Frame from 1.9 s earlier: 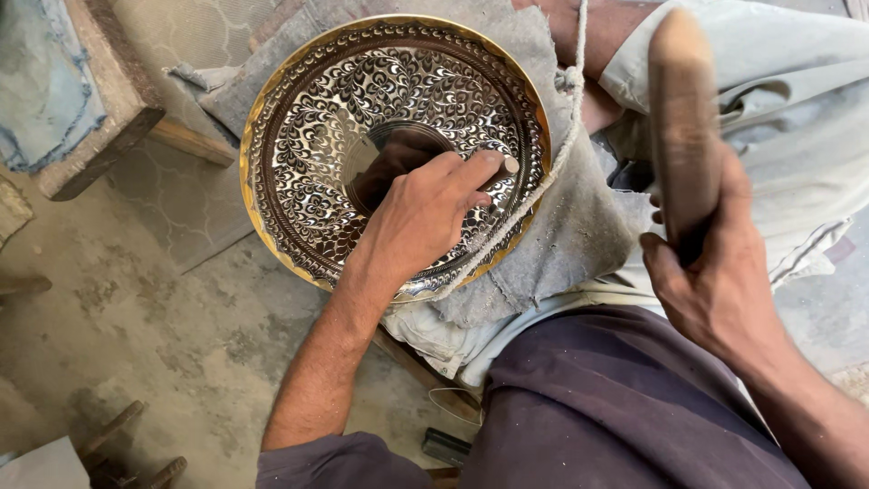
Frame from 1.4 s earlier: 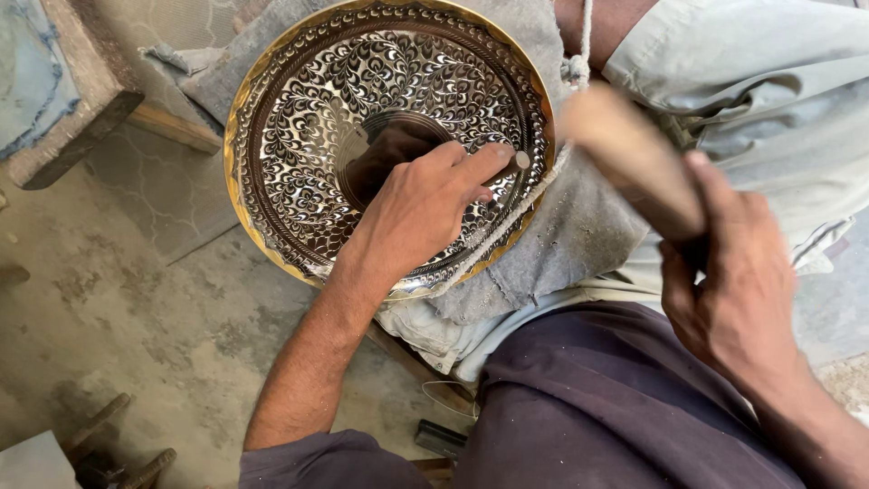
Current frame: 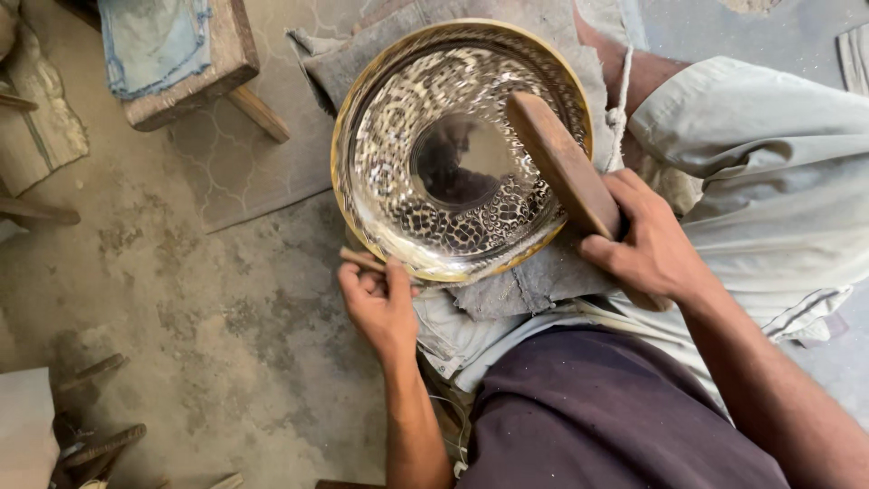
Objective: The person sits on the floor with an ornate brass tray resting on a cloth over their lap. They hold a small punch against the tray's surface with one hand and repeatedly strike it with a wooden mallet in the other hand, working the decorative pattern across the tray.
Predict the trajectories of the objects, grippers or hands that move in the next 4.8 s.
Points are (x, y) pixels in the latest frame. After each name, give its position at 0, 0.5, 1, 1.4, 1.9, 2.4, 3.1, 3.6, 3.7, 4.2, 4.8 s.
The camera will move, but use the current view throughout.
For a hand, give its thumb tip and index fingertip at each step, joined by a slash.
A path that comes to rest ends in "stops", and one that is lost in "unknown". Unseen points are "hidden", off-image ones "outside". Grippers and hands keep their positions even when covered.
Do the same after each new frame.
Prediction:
ornate brass tray: (462, 152) (444, 153) stops
wooden mallet: (581, 194) (643, 158) (743, 153) (691, 143) (704, 142) (724, 136) (698, 178) (723, 155) (755, 128) (710, 136) (728, 137)
small punch: (364, 261) (365, 276) (544, 164) (547, 174) (553, 167) (558, 168) (554, 179) (544, 178) (541, 177) (544, 175) (551, 173)
left hand: (395, 264)/(374, 258) (403, 279)/(374, 266) (546, 184)/(550, 146) (549, 186)/(558, 151) (549, 187)/(556, 150) (549, 190)/(562, 147) (533, 190)/(562, 155) (540, 195)/(549, 157) (542, 196)/(549, 157) (542, 194)/(552, 155) (534, 190)/(552, 158)
right hand: (590, 249)/(588, 194) (630, 233)/(635, 180) (712, 204)/(746, 156) (724, 158)/(720, 102) (753, 155)/(724, 107) (732, 159)/(737, 108) (742, 195)/(721, 144) (714, 179)/(722, 131) (698, 188)/(708, 132) (718, 179)/(720, 113) (711, 187)/(715, 128)

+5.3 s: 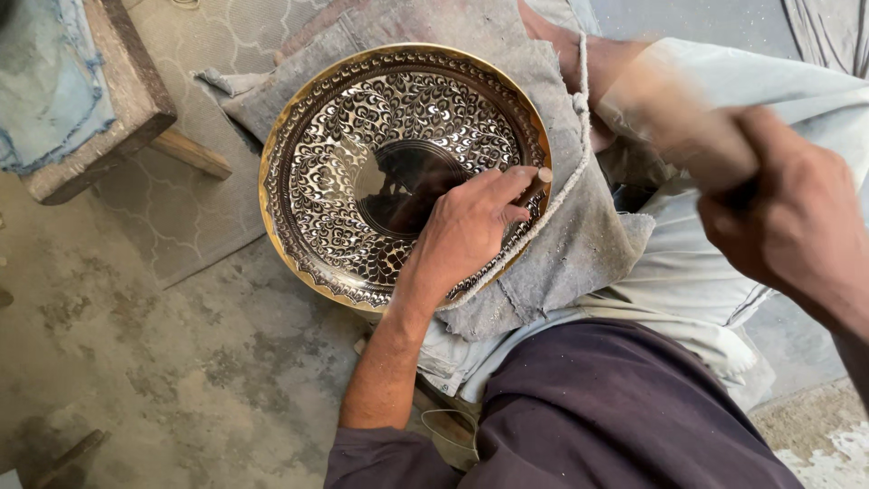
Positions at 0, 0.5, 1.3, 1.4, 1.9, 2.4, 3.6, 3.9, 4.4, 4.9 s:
wooden mallet: (706, 143) (731, 171) (755, 179) (750, 170) (741, 127) (465, 191) (487, 182) (467, 202) (507, 193) (679, 89)
small punch: (534, 186) (546, 196) (467, 199) (466, 213) (451, 239) (469, 243) (471, 248) (477, 232) (488, 203) (501, 169)
left hand: (509, 203)/(533, 167) (511, 203)/(543, 182) (497, 214)/(481, 193) (492, 221)/(475, 207) (484, 227)/(463, 226) (489, 224)/(470, 224) (492, 227)/(474, 231) (499, 227)/(478, 242) (485, 228)/(471, 225) (510, 189)/(495, 156)
right hand: (710, 184)/(706, 119) (676, 226)/(700, 175) (712, 242)/(753, 185) (709, 239)/(749, 183) (712, 197)/(735, 126) (506, 172)/(442, 130) (511, 181)/(462, 133) (522, 188)/(470, 139) (512, 193)/(461, 147) (674, 142)/(680, 89)

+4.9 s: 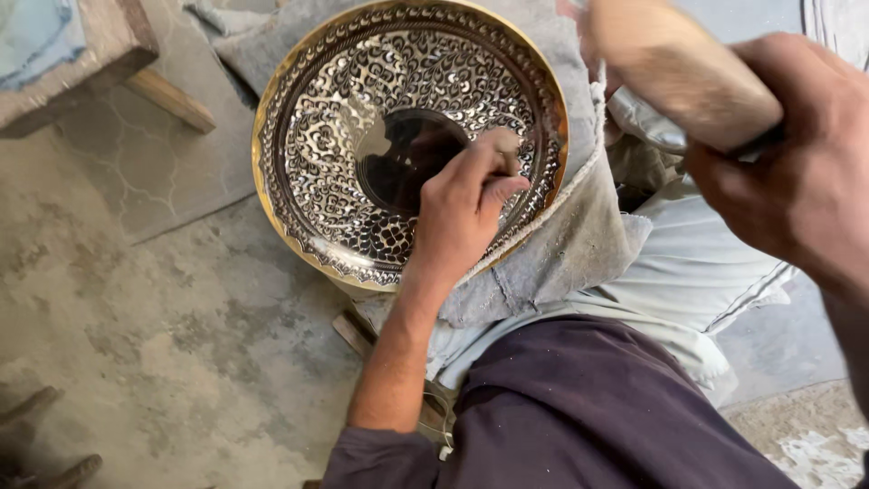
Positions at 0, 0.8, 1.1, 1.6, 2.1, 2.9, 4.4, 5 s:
wooden mallet: (706, 88) (727, 149) (720, 149) (716, 191) (715, 180) (698, 161) (699, 101) (675, 149)
small punch: (509, 153) (555, 169) (554, 169) (548, 173) (555, 174) (519, 157) (516, 157) (513, 164)
left hand: (515, 175)/(504, 139) (525, 185)/(556, 155) (523, 183)/(557, 155) (528, 186)/(558, 156) (521, 189)/(559, 160) (528, 178)/(531, 145) (516, 175)/(523, 142) (513, 176)/(521, 144)
right hand: (691, 144)/(707, 88) (723, 176)/(741, 136) (710, 184)/(743, 136) (714, 209)/(737, 151) (713, 217)/(730, 163) (702, 206)/(731, 146) (726, 164)/(728, 66) (733, 173)/(705, 104)

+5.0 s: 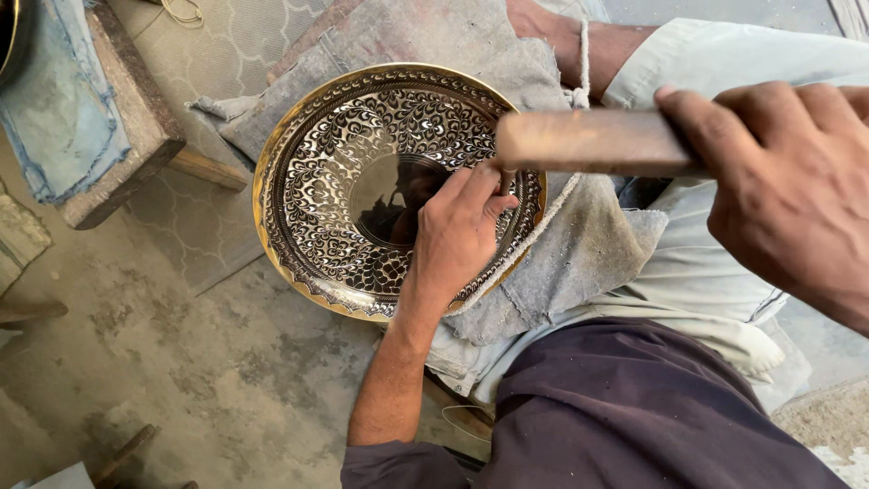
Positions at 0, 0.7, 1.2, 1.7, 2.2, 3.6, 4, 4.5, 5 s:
wooden mallet: (659, 144) (661, 150) (704, 168) (779, 214) (775, 206) (692, 116) (608, 79) (549, 103) (490, 117)
small punch: (504, 181) (500, 183) (492, 182) outside hidden (445, 211) (448, 209) (455, 215) (447, 212)
left hand: (506, 192)/(507, 161) (509, 194)/(499, 168) (501, 199)/(485, 174) outside outside (471, 208)/(450, 203) (472, 206)/(459, 207) (473, 207)/(463, 214) (472, 208)/(461, 214)
right hand: (727, 159)/(679, 95) (720, 174)/(676, 99) (737, 183)/(701, 123) (737, 227)/(779, 189) (735, 219)/(772, 184) (696, 196)/(708, 96) (584, 104)/(518, 70) (544, 113)/(463, 96) (551, 110)/(470, 90)

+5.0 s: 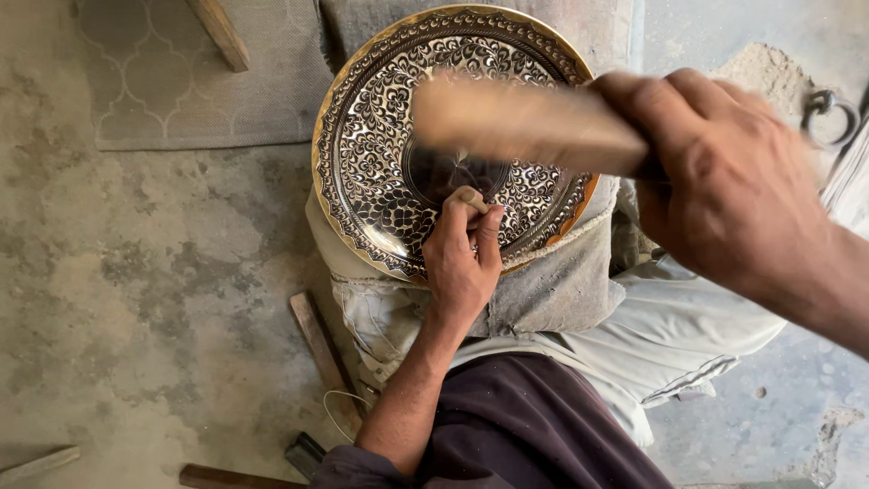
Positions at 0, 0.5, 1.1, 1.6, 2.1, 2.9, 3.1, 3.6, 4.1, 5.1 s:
wooden mallet: (597, 132) (622, 163) (625, 174) (592, 163) (614, 186) (616, 175) (664, 123) (604, 165) (597, 164) (601, 154)
small punch: (474, 201) (479, 211) (481, 209) (483, 206) (476, 221) (478, 208) stops
right hand: (649, 154)/(600, 99) (629, 164)/(596, 109) (649, 172)/(602, 114) (653, 186)/(612, 118) (672, 199)/(613, 137) (705, 167)/(642, 113) (653, 190)/(652, 101) (662, 167)/(609, 108) (670, 184)/(619, 116) (659, 176)/(622, 113)

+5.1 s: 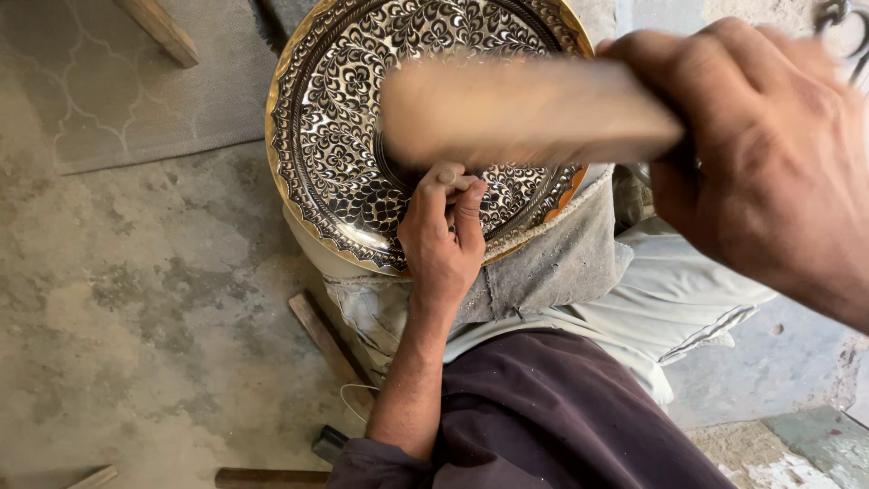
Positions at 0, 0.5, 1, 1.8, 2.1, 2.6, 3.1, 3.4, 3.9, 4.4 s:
wooden mallet: (591, 111) (591, 131) (674, 150) (672, 168) (666, 200) (664, 182) (649, 202) (658, 196) (680, 189) (652, 231)
small punch: (456, 181) (458, 189) (493, 171) (520, 181) (514, 186) (523, 184) (524, 186) stops
left hand: (480, 184)/(469, 181) (479, 186)/(463, 176) (500, 188)/(500, 163) (510, 199)/(521, 169) (509, 201)/(523, 173) (504, 197)/(529, 173) (504, 197)/(527, 174) (507, 201)/(527, 176) (500, 196)/(526, 177) (495, 192)/(525, 174)
right hand: (660, 128)/(612, 60) (657, 143)/(603, 63) (669, 213)/(694, 161) (661, 211)/(682, 160) (648, 208)/(670, 163) (645, 221)/(664, 163) (642, 231)/(667, 170) (645, 243)/(668, 187) (641, 255)/(659, 199) (648, 253)/(664, 192)

